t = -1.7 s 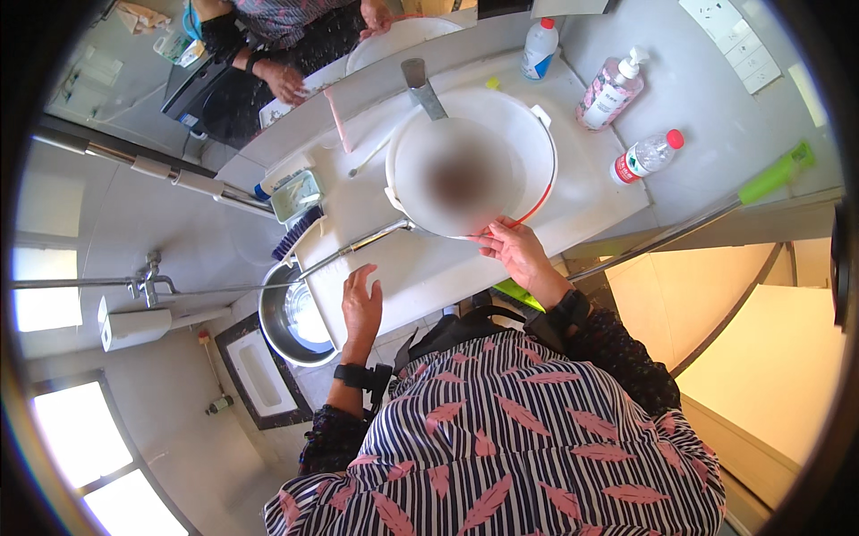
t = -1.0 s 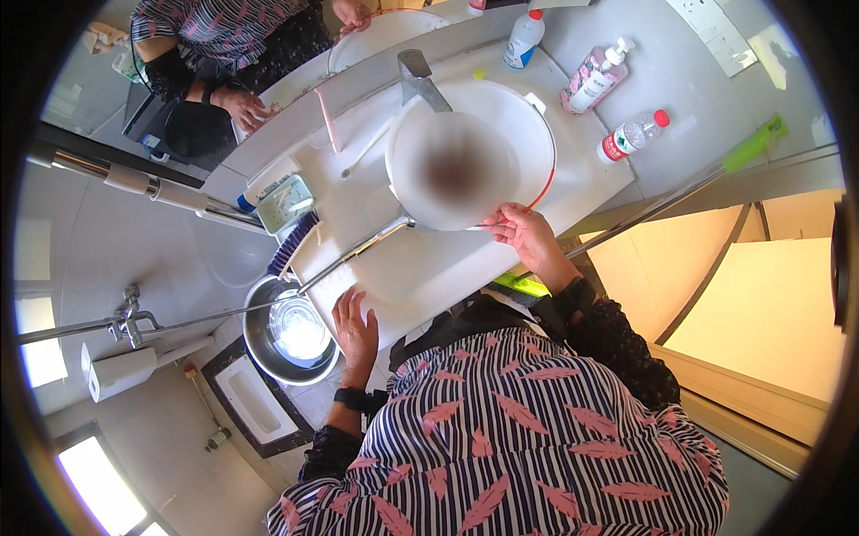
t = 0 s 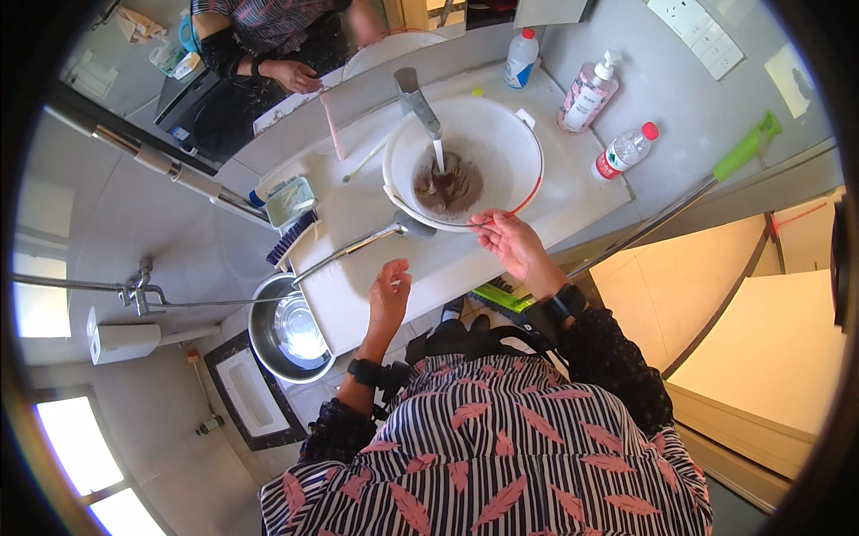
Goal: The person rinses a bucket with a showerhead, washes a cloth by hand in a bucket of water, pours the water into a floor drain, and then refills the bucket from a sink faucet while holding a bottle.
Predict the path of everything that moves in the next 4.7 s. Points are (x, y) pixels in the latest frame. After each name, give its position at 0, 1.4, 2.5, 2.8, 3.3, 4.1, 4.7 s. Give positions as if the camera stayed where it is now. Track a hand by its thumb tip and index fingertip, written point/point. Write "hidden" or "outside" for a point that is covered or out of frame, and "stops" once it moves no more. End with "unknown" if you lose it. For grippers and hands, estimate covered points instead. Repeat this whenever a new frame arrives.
white plastic bucket with red handle: (463, 162) (463, 148) (465, 144) stops
chrome faucet lever: (407, 80) (407, 80) (407, 80) (407, 80) (407, 80) (398, 64) (400, 65)
left hand: (406, 274)/(402, 260) (403, 171)/(396, 170) (388, 107)/(384, 84) (395, 107)/(389, 79) (396, 104)/(391, 75) (399, 104)/(396, 73) (396, 113)/(405, 79)
right hand: (497, 211)/(485, 212) (509, 199)/(498, 200) stops

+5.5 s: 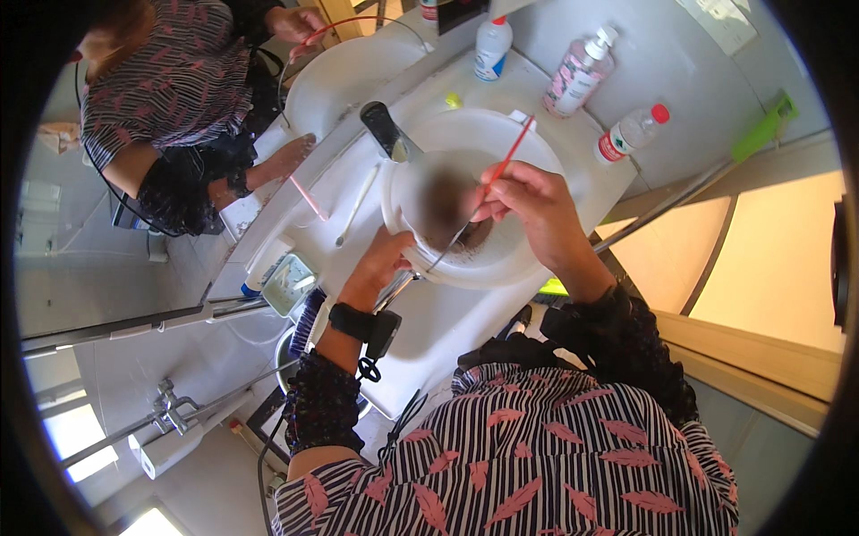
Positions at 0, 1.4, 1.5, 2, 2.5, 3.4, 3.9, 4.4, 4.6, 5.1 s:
white plastic bucket with red handle: (472, 198) (508, 183) (504, 190) (467, 197) (448, 232) (436, 302) (498, 240) (729, 324) (756, 320) (754, 320)
left hand: (417, 234)/(418, 217) (477, 263)/(476, 234) (475, 271)/(467, 238) (391, 255)/(401, 245) (400, 304)/(384, 275) (380, 351)/(357, 310) (374, 294)/(354, 235) (663, 297)/(656, 255) (673, 250)/(670, 222) (646, 230)/(651, 210)
right hand: (504, 182)/(488, 183) (541, 215)/(530, 211) (532, 219)/(520, 217) (422, 247)/(414, 231) (504, 232)/(489, 233) (507, 221)/(485, 235) (558, 203)/(526, 204) (804, 338)/(801, 310) (792, 321)/(790, 310) (791, 313)/(788, 315)

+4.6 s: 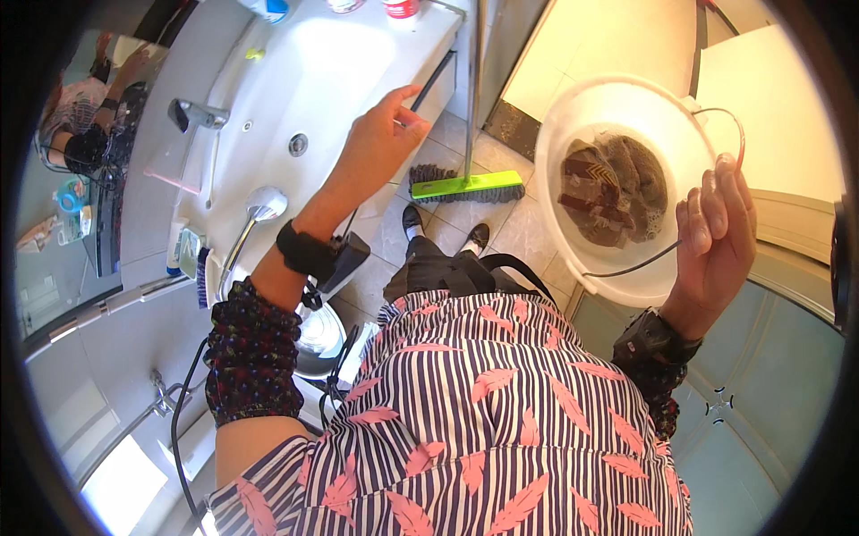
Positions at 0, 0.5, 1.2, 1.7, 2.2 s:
white plastic bucket with red handle: (624, 188) (647, 182) outside hidden outside
left hand: (419, 129)/(414, 94) (409, 115)/(409, 88) outside/(388, 5) outside outside
right hand: (731, 179)/(714, 155) (740, 158)/(734, 162) outside unknown

